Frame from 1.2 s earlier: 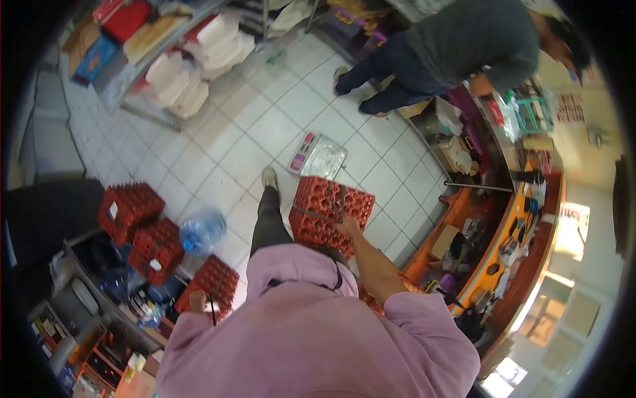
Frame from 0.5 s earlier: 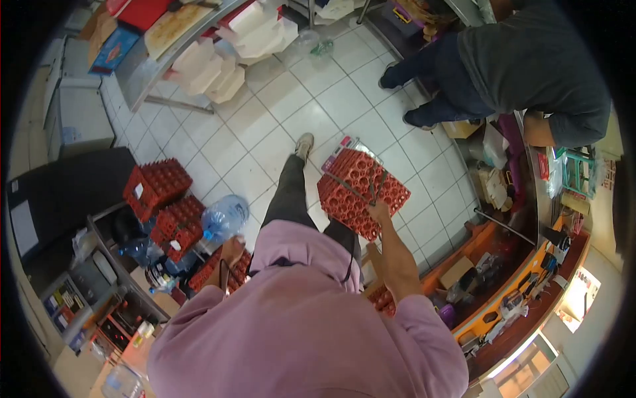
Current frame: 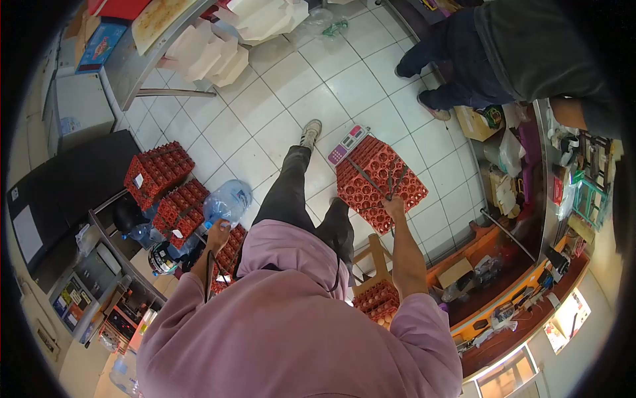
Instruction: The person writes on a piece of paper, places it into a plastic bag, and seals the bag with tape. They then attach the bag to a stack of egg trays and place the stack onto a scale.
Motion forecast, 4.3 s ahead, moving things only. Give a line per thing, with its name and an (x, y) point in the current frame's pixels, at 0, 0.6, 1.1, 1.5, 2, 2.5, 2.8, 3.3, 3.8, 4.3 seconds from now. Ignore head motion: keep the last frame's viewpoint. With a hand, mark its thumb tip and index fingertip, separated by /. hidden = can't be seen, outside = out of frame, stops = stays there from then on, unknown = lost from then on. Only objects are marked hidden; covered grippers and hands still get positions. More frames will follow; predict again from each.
left hand: (229, 226)/(226, 222) (230, 228)/(227, 224) (233, 225)/(230, 221) (235, 225)/(233, 221) (240, 228)/(239, 226) (224, 205)/(224, 205) (232, 181)/(231, 180) (237, 362)/(244, 357) (97, 381)/(104, 380) (125, 274)/(125, 269)
right hand: (382, 199)/(388, 204) (390, 202)/(396, 205) (385, 196)/(392, 200) (387, 195)/(392, 199) (386, 191)/(394, 190) (393, 189)/(402, 190) (393, 215)/(398, 218) (366, 258)/(367, 255) (339, 246)/(338, 249) (307, 131)/(309, 135)

